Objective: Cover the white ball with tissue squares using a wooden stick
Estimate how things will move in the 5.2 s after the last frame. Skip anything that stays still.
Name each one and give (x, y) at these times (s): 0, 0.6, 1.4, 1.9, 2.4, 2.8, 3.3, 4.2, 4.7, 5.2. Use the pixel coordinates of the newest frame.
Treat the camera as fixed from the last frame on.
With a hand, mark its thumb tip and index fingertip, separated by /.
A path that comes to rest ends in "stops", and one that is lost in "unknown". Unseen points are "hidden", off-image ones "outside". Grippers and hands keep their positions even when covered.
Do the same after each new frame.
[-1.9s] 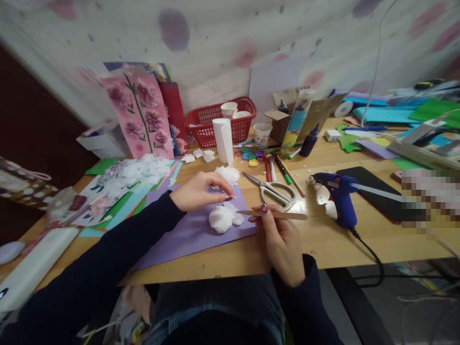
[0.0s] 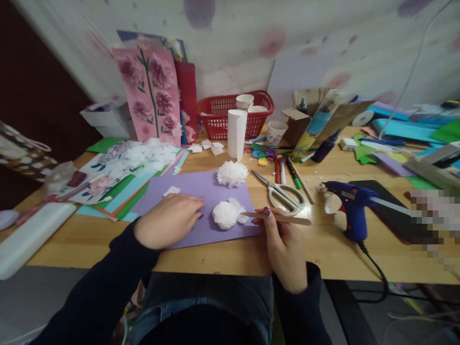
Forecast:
wooden craft stick: (277, 217) (285, 219) (286, 221) (277, 229) (290, 226) (278, 227) (287, 223) (279, 219) (278, 220) (275, 220)
white tissue square: (172, 191) (171, 193) (166, 185) (226, 224) (225, 224) (228, 226) (222, 209) (243, 215) (242, 214) hidden
left hand: (199, 213)/(205, 211) (167, 197)/(172, 194) (169, 188)/(159, 189) (228, 223)/(227, 201) (228, 225)/(227, 201) (231, 226)/(232, 200) (224, 213)/(224, 187) (241, 208)/(262, 183) (240, 207)/(265, 185) (207, 218)/(211, 197)
right hand: (266, 211)/(256, 215) (277, 209)/(268, 213) (275, 212)/(266, 213) (273, 223)/(257, 223) (282, 219)/(267, 218) (274, 220)/(259, 222) (281, 215)/(265, 215) (271, 212)/(259, 220) (269, 214)/(259, 218) (267, 213)/(257, 218)

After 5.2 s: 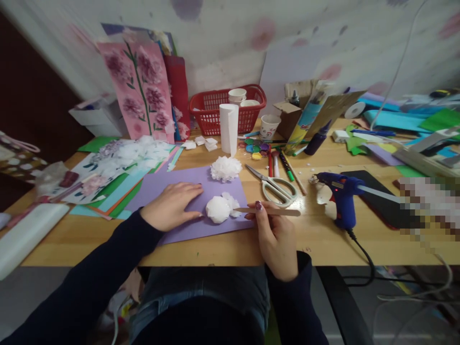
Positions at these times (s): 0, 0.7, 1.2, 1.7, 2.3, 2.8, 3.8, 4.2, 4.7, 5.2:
wooden craft stick: (267, 211) (277, 212) (280, 213) (275, 221) (280, 219) (279, 218) (278, 213) (268, 214) (265, 213) (264, 214)
white tissue square: (167, 195) (167, 195) (177, 190) (225, 215) (226, 215) (227, 214) (231, 205) (231, 207) (231, 207) hidden
left hand: (201, 213)/(205, 193) (161, 183)/(165, 180) (179, 190)/(172, 189) (225, 215)/(230, 196) (222, 217)/(228, 190) (223, 216)/(228, 189) (228, 198)/(243, 171) (231, 203)/(249, 177) (231, 202)/(255, 179) (193, 201)/(197, 182)
right hand: (258, 205)/(250, 210) (270, 201)/(259, 206) (270, 203)/(260, 206) (272, 216)/(257, 216) (276, 212)/(262, 213) (275, 211)/(262, 214) (271, 207)/(257, 208) (260, 209)/(251, 209) (256, 209)/(248, 210) (255, 210)/(248, 211)

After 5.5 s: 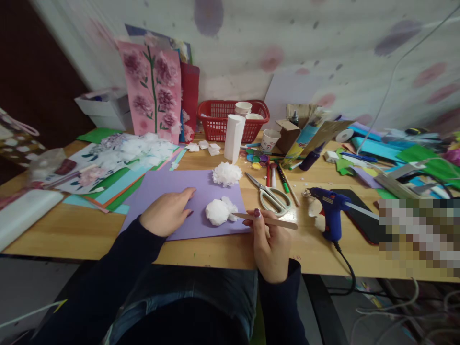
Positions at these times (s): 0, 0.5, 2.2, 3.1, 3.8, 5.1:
wooden craft stick: (264, 219) (260, 220) (303, 225) (269, 169) (260, 171) (264, 171)
left hand: (188, 208)/(194, 191) (189, 207)/(194, 192) (133, 163)/(126, 165) (223, 174)/(220, 162) (225, 182)/(222, 167) (224, 185)/(219, 165)
right hand: (257, 214)/(249, 214) (251, 214)/(244, 215) (286, 210)/(292, 195) (260, 164)/(256, 172) (254, 167)/(252, 173) (258, 166)/(257, 171)

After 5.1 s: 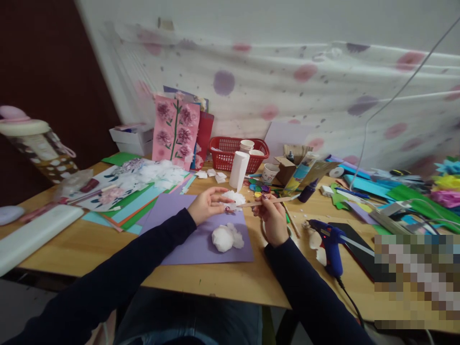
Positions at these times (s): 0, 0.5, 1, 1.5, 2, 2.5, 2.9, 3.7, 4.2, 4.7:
wooden craft stick: (266, 201) (260, 203) (263, 203) (258, 205) (261, 210) (259, 211) (268, 217) (266, 218) (263, 219) (260, 220)
white tissue square: (232, 207) (231, 209) (233, 209) (232, 211) (233, 212) (232, 211) (238, 221) (236, 222) stops
left hand: (231, 211)/(227, 193) (231, 213)/(226, 194) (232, 212)/(227, 193) (233, 214)/(231, 195) (233, 217)/(231, 198) (230, 213)/(233, 196) (236, 219)/(240, 203) (234, 220)/(243, 207) stops
right hand: (261, 197)/(260, 201) (258, 198)/(257, 203) (258, 198)/(258, 203) (253, 199)/(252, 206) (259, 198)/(253, 214) (255, 203)/(251, 214) (261, 211)/(255, 222) (255, 216)/(250, 220) (251, 217)/(248, 221) (248, 218)/(245, 222)

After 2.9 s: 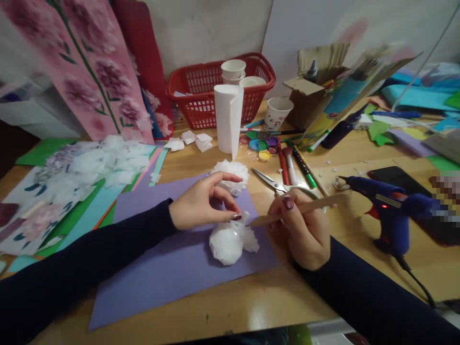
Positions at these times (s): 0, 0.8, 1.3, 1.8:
wooden craft stick: (298, 210) (294, 212) (287, 211) (281, 211)
left hand: (240, 218)/(241, 184) (238, 214)/(247, 187) (235, 213)/(251, 188) (233, 210)/(251, 189)
right hand: (283, 201)/(273, 218) (271, 208)/(265, 217) (264, 209)/(261, 216) (259, 209)/(256, 217)

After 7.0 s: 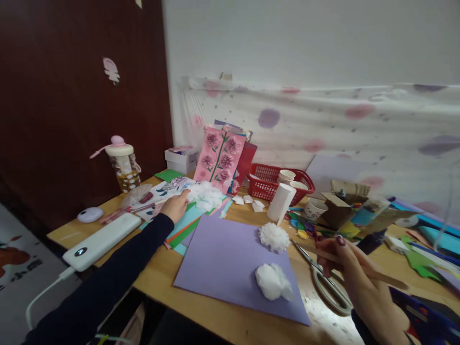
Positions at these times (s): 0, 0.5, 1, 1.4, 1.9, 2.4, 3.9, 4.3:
wooden craft stick: (356, 266) (317, 259) (309, 258) (313, 255) (310, 258) (326, 266) hidden (328, 276)
white tissue square: hidden (278, 247) (271, 249) (273, 249) (273, 252) (275, 246) (287, 264) (287, 264)
right hand: (336, 239)/(321, 249) (312, 240)/(304, 256) (310, 240)/(303, 256) (319, 238)/(309, 253) (311, 239)/(304, 258) (330, 244)/(317, 266) unknown

